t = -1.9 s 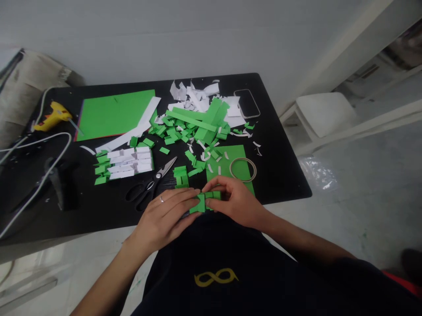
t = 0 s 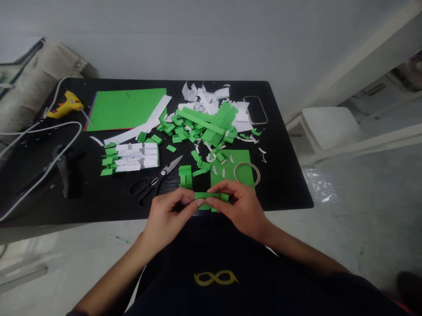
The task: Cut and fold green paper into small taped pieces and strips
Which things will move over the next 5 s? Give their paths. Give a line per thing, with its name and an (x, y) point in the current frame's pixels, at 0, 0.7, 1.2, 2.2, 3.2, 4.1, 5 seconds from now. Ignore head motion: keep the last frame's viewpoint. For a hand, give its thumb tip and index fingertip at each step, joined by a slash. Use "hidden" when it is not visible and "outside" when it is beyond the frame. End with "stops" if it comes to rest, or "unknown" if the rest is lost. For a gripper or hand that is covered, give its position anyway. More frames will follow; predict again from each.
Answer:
folded green paper piece: (210, 200) (209, 200) (208, 205) (209, 207) (197, 226) (199, 218) (204, 205)
left hand: (202, 199)/(195, 206) (206, 205)/(199, 216) (207, 208)/(202, 220) (208, 208)/(206, 216) (203, 204)/(198, 219) (201, 203)/(192, 217) (200, 203)/(200, 196)
right hand: (203, 200)/(207, 194) (202, 198)/(208, 194) (203, 200)/(205, 204) (204, 200)/(208, 202) (202, 218)/(210, 224) (202, 214)/(220, 219) (208, 211)/(200, 185)

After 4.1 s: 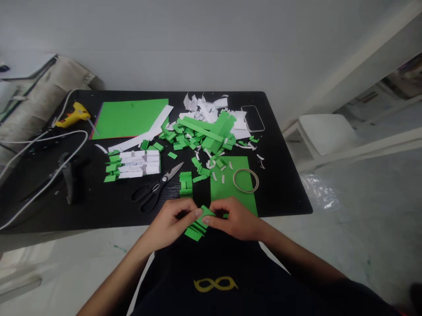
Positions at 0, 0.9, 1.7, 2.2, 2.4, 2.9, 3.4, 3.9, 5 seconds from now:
folded green paper piece: (199, 224) (204, 211) (204, 208) (200, 206) (201, 204) (202, 201) stops
left hand: (201, 209)/(192, 223) (200, 209)/(200, 202) (200, 215)/(203, 202) (198, 216)/(195, 199) (192, 215)/(187, 198) (188, 212)/(185, 194) (195, 209)/(193, 193) (194, 211)/(193, 192) (199, 210)/(200, 191)
right hand: (202, 220)/(220, 225) (208, 217)/(200, 191) (207, 218)/(204, 198) (208, 216)/(206, 197) (211, 216)/(211, 193) (214, 212)/(216, 188) (215, 208)/(214, 187) (216, 206)/(215, 187) (218, 207)/(207, 206)

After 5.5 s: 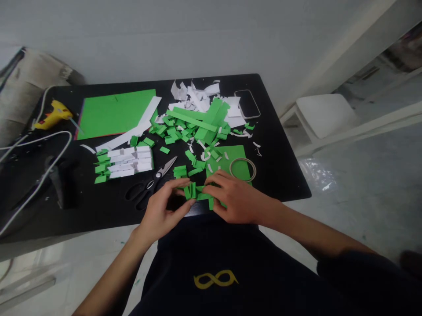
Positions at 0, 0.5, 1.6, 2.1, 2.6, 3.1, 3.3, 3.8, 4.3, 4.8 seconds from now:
folded green paper piece: (198, 192) (199, 187) (198, 188) (200, 193) (201, 198) (168, 193) (162, 187) (170, 185) (173, 187) (175, 188)
folded green paper piece: (180, 173) (180, 173) (180, 173) (180, 173) (180, 173) (180, 173) (175, 181) (179, 178) (177, 185) (179, 185)
left hand: (191, 200)/(188, 182) (184, 197)/(175, 179) (189, 198)/(185, 188) (197, 198)/(193, 190) (199, 199)/(198, 194) (167, 189)/(165, 198) (162, 184)/(158, 184) (170, 185)/(165, 183) (175, 189)/(176, 186) (175, 191)/(177, 185)
right hand: (214, 199)/(203, 195) (214, 192)/(212, 176) (211, 197)/(212, 188) (205, 194)/(210, 186) (205, 199)/(206, 190) (190, 194)/(185, 186) (182, 191)/(169, 179) (187, 181)/(177, 177) (189, 183)/(182, 179) (189, 186)/(183, 185)

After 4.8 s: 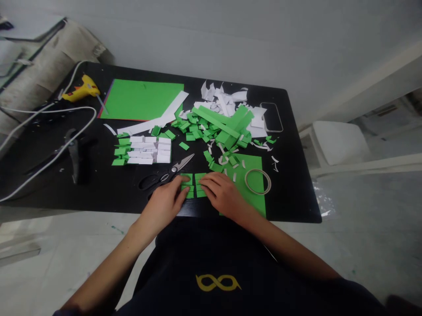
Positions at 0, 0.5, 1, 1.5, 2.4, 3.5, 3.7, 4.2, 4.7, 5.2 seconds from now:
left hand: (188, 188)/(190, 182) (187, 190)/(188, 183) (192, 191)/(196, 185) (190, 190)/(192, 183) (189, 192)/(193, 190) stops

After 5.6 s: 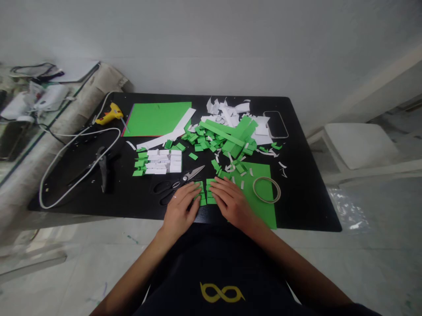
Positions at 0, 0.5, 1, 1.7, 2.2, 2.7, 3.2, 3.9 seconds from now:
white and green folded paper model: (158, 162) (158, 162) (158, 162) (161, 162) (159, 159) (153, 155) (195, 179) (209, 183)
left hand: (199, 198)/(204, 191) (200, 199)/(201, 195) (190, 191)/(192, 190) (159, 173)/(164, 151) (157, 165)/(154, 146) (139, 155)/(141, 143) unknown
right hand: (215, 194)/(205, 188) (220, 196)/(208, 196) (217, 196)/(209, 195) (217, 195)/(211, 195) (219, 194)/(213, 192) (222, 194)/(216, 187) (211, 188)/(208, 176) (223, 185)/(225, 178)

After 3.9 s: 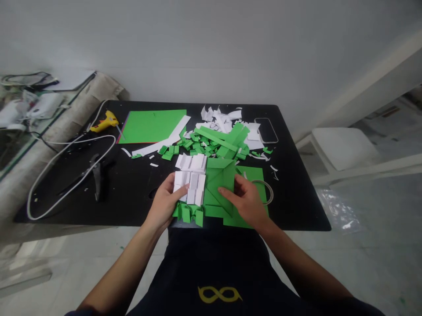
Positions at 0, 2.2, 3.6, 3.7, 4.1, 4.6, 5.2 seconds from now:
white and green folded paper model: (204, 187) (136, 180) (149, 172) stops
small green paper sheet: (247, 195) (247, 195) (247, 195) (247, 195) (252, 198) (251, 201) (248, 207)
left hand: (195, 188)/(188, 177) (128, 166)/(124, 175) (211, 207)/(222, 202) (215, 209)/(225, 204) (236, 228)/(241, 219) (228, 230)/(233, 231) (234, 233)/(238, 233)
right hand: (217, 189)/(220, 182) (209, 210)/(213, 210) (245, 190)/(239, 186) (242, 190)/(236, 188) (233, 181)/(229, 177) (237, 173)/(231, 170) (232, 178)/(222, 175)

